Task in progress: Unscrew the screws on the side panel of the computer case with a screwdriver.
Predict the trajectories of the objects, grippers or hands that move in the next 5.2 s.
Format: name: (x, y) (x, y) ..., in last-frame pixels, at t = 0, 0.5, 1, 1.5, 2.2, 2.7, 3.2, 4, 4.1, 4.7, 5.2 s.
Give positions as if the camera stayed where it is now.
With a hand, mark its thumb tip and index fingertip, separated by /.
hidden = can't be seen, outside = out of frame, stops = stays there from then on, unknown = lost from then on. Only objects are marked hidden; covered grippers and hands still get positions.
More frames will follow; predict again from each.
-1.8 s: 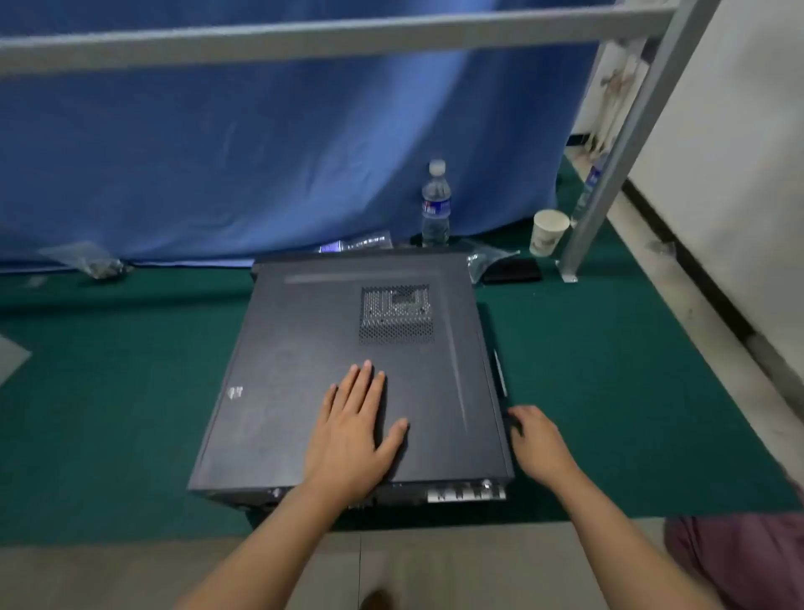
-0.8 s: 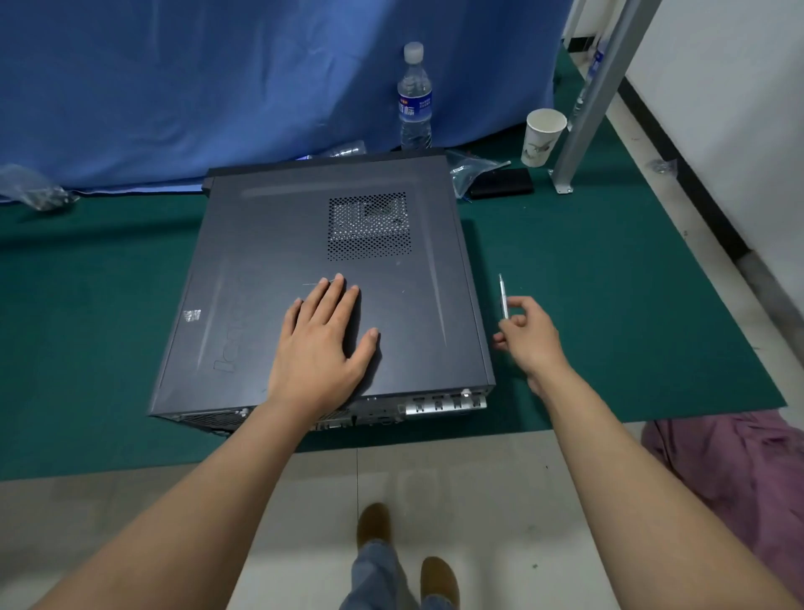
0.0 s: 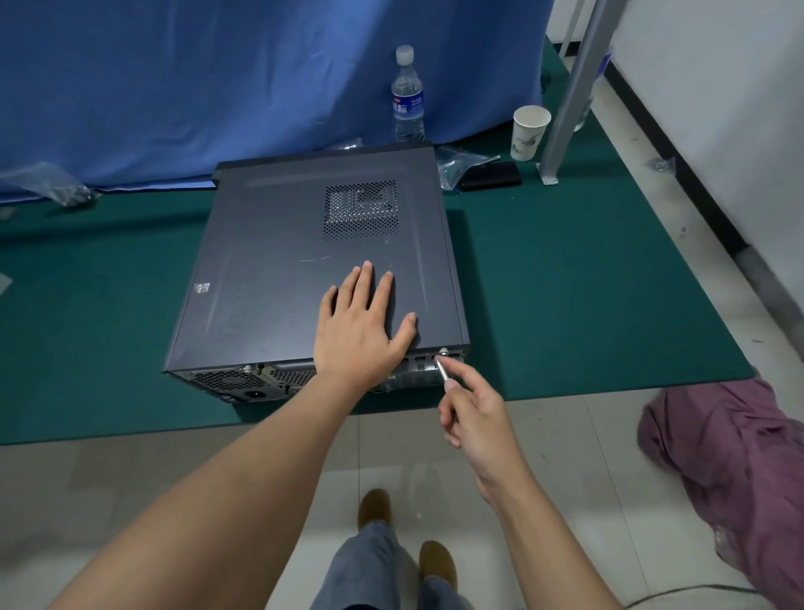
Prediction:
slim silver screwdriver: (450, 387) (454, 388) (454, 396) (451, 394) (450, 371) (454, 387) (454, 399) stops
right hand: (443, 378)/(432, 353) (452, 377)/(439, 353) (449, 383)/(433, 357) (446, 377)/(428, 357) (449, 370)/(440, 395) (452, 383)/(443, 385) (450, 384)/(421, 392) (448, 381)/(438, 395) (439, 381)/(438, 397) (434, 383)/(443, 400) (439, 383)/(431, 394)

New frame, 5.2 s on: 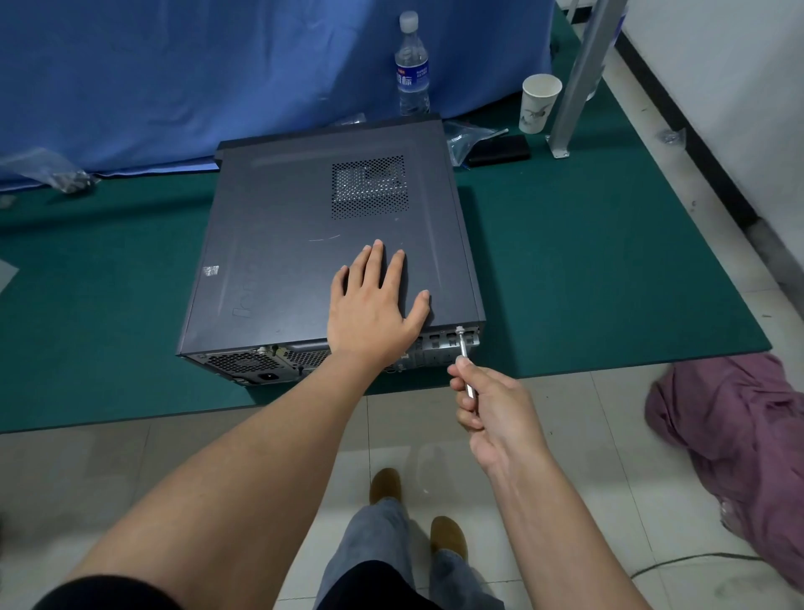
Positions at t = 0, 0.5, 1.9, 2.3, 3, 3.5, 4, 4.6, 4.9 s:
slim silver screwdriver: (467, 371) (465, 376) (467, 372) (469, 374) (468, 374) (467, 373) (468, 378) (502, 256) (515, 187)
large-headed silver screw: (460, 330) (460, 330) (461, 330) (459, 330) (460, 331) (459, 331) (460, 334) (476, 265) (495, 196)
left hand: (421, 290)/(396, 249) (417, 283)/(399, 254) (442, 337)/(471, 340) (444, 337)/(472, 337) (442, 337)/(470, 338) (444, 335)/(469, 337) (461, 332)/(466, 335) (471, 265)/(470, 257) (435, 198)/(440, 192)
right hand: (454, 360)/(447, 371) (457, 360)/(442, 371) (456, 353)/(440, 365) (456, 358)/(453, 366) (455, 355)/(444, 365) (452, 358)/(445, 365) (453, 364)/(445, 369) (469, 272)/(469, 262) (490, 199)/(487, 189)

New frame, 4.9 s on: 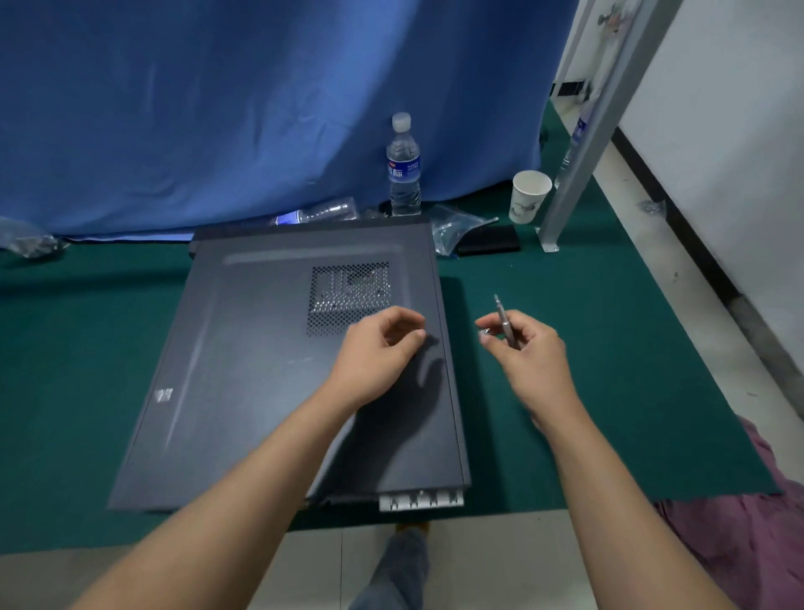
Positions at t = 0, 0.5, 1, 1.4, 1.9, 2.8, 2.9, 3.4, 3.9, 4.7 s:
slim silver screwdriver: (506, 326) (487, 276) (481, 276) (475, 283) (403, 503) (364, 580) (398, 576) (431, 546) (431, 554) (428, 546)
large-headed silver screw: (485, 331) (480, 286) (475, 283) (473, 285) stops
left hand: (420, 330)/(425, 323) (426, 257)/(410, 225) (426, 257)/(410, 227) (405, 285)/(396, 248) (266, 515)/(255, 432) (256, 516)/(226, 445) (303, 520)/(282, 443) (367, 525)/(374, 444) stops
right hand: (479, 333)/(477, 326) (481, 284)/(480, 282) (473, 279)/(480, 271) (471, 278)/(462, 277) (402, 501)/(388, 483) (355, 530)/(342, 511) (390, 522)/(378, 508) (424, 505)/(416, 493) (422, 505)/(404, 505) (422, 520)/(404, 536)

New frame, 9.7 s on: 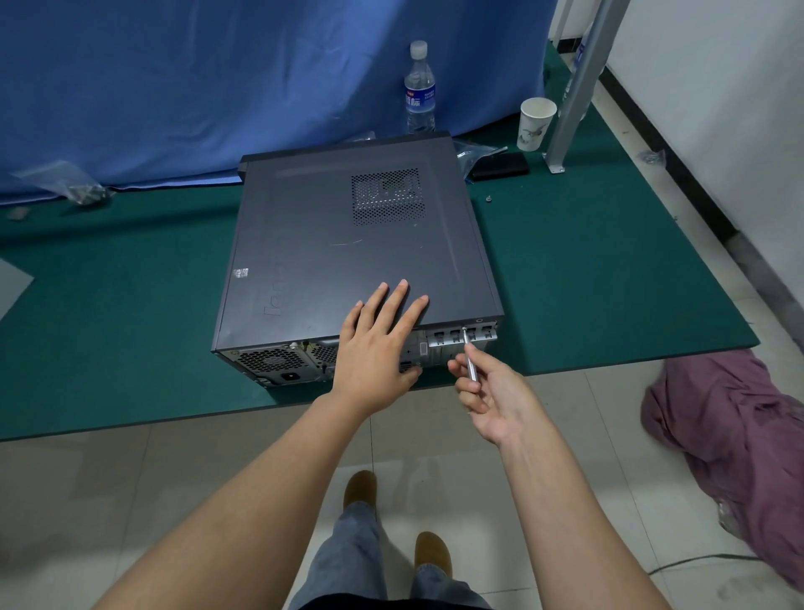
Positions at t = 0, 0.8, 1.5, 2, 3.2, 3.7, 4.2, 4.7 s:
left hand: (417, 364)/(421, 291) (418, 363)/(422, 290) (429, 328)/(442, 337) (446, 339)/(461, 338) stops

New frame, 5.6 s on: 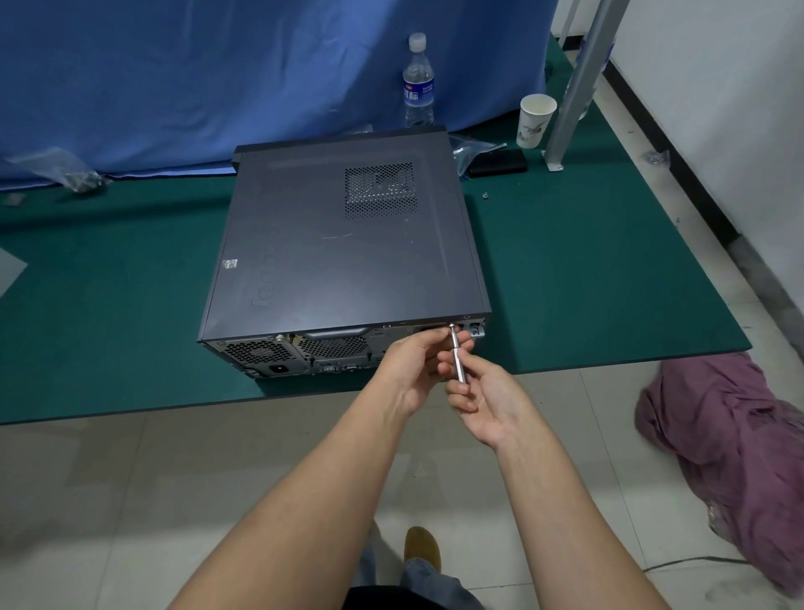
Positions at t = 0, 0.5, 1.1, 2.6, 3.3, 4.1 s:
slim silver screwdriver: (459, 361) (460, 363) (497, 301) (497, 190) (497, 152) (360, 327)
small silver screw: (451, 325) (452, 329) (454, 310) hidden (489, 194) (489, 194)
left hand: (448, 333)/(465, 338) (455, 328)/(461, 332) (458, 313)/(462, 310) (459, 151)/(443, 129) (455, 152)/(440, 128) (257, 318)/(226, 288)
right hand: (450, 350)/(435, 359) (450, 350)/(438, 353) (468, 306)/(467, 307) (498, 190)/(499, 194) (498, 157)/(489, 161) (364, 333)/(347, 322)

